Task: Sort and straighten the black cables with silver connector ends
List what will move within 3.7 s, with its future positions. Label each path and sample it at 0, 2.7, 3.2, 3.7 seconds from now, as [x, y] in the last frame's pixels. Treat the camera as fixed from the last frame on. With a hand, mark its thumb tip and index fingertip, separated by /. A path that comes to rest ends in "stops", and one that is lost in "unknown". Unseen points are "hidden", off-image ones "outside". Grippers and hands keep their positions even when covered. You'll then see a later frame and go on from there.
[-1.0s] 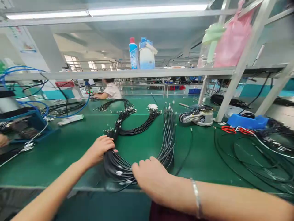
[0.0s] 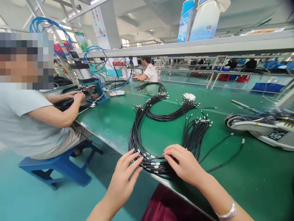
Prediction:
single black cable with silver ends: hidden [123, 140] [122, 135] [129, 133]
left hand: [138, 172]/[143, 161] [110, 112]/[112, 110] [117, 112]/[117, 108] [136, 99]/[133, 100]

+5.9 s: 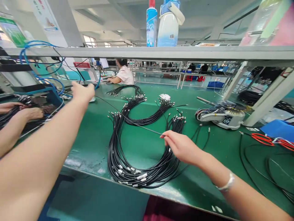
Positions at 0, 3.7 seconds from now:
single black cable with silver ends: [145, 128] [181, 125]
right hand: [167, 140]/[164, 141] [187, 129]/[181, 130]

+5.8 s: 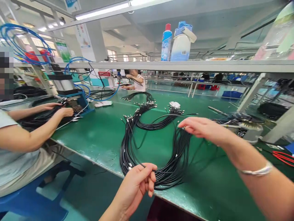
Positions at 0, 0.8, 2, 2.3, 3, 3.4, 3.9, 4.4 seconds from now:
small bunch of black cables with silver ends: [154, 170] [156, 162] [157, 165] [164, 166] [159, 159] [149, 158] [151, 142] [155, 164]
left hand: [153, 164]/[156, 168] [154, 168]/[158, 172] [151, 166]/[152, 165] [151, 161]/[152, 161] unknown
right hand: [187, 122]/[182, 128] [171, 161]/[168, 161] [167, 169]/[164, 168] [201, 168]/[199, 169] [165, 166]/[166, 169] [159, 165]/[155, 168] [156, 152]/[157, 153] [157, 174]/[158, 173]

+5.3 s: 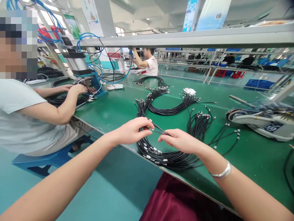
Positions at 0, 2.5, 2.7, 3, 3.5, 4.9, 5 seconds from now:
small bunch of black cables with silver ends: [161, 130] [170, 144] [173, 141] [170, 149] [169, 147] [172, 125] [166, 130]
right hand: [160, 138]/[160, 145] [172, 154]/[171, 154] [173, 151]/[171, 149] [169, 158]/[171, 160] [168, 156]/[168, 157] [169, 129]/[168, 135] [163, 134]/[162, 141]

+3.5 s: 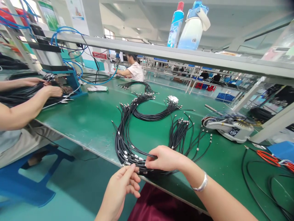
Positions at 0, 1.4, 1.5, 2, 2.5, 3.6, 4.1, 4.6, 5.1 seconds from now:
small bunch of black cables with silver ends: [151, 156] [154, 132] [148, 138] [148, 141] [148, 143] [148, 139] [150, 138] [151, 140] [146, 139]
left hand: [135, 165]/[138, 171] [135, 130]/[137, 131] [134, 129]/[137, 131] [138, 156]/[138, 162] [140, 153]/[140, 157] [133, 151]/[143, 146] [141, 153]/[142, 157] [132, 141]/[131, 144] [133, 137]/[134, 138]
right hand: [149, 165]/[150, 166] [151, 137]/[151, 143] [144, 141]/[144, 149] [146, 148]/[145, 154] [146, 154]/[143, 151] [144, 145]/[149, 152] [147, 143]/[146, 146] [151, 155]/[149, 153] [141, 149]/[141, 152]

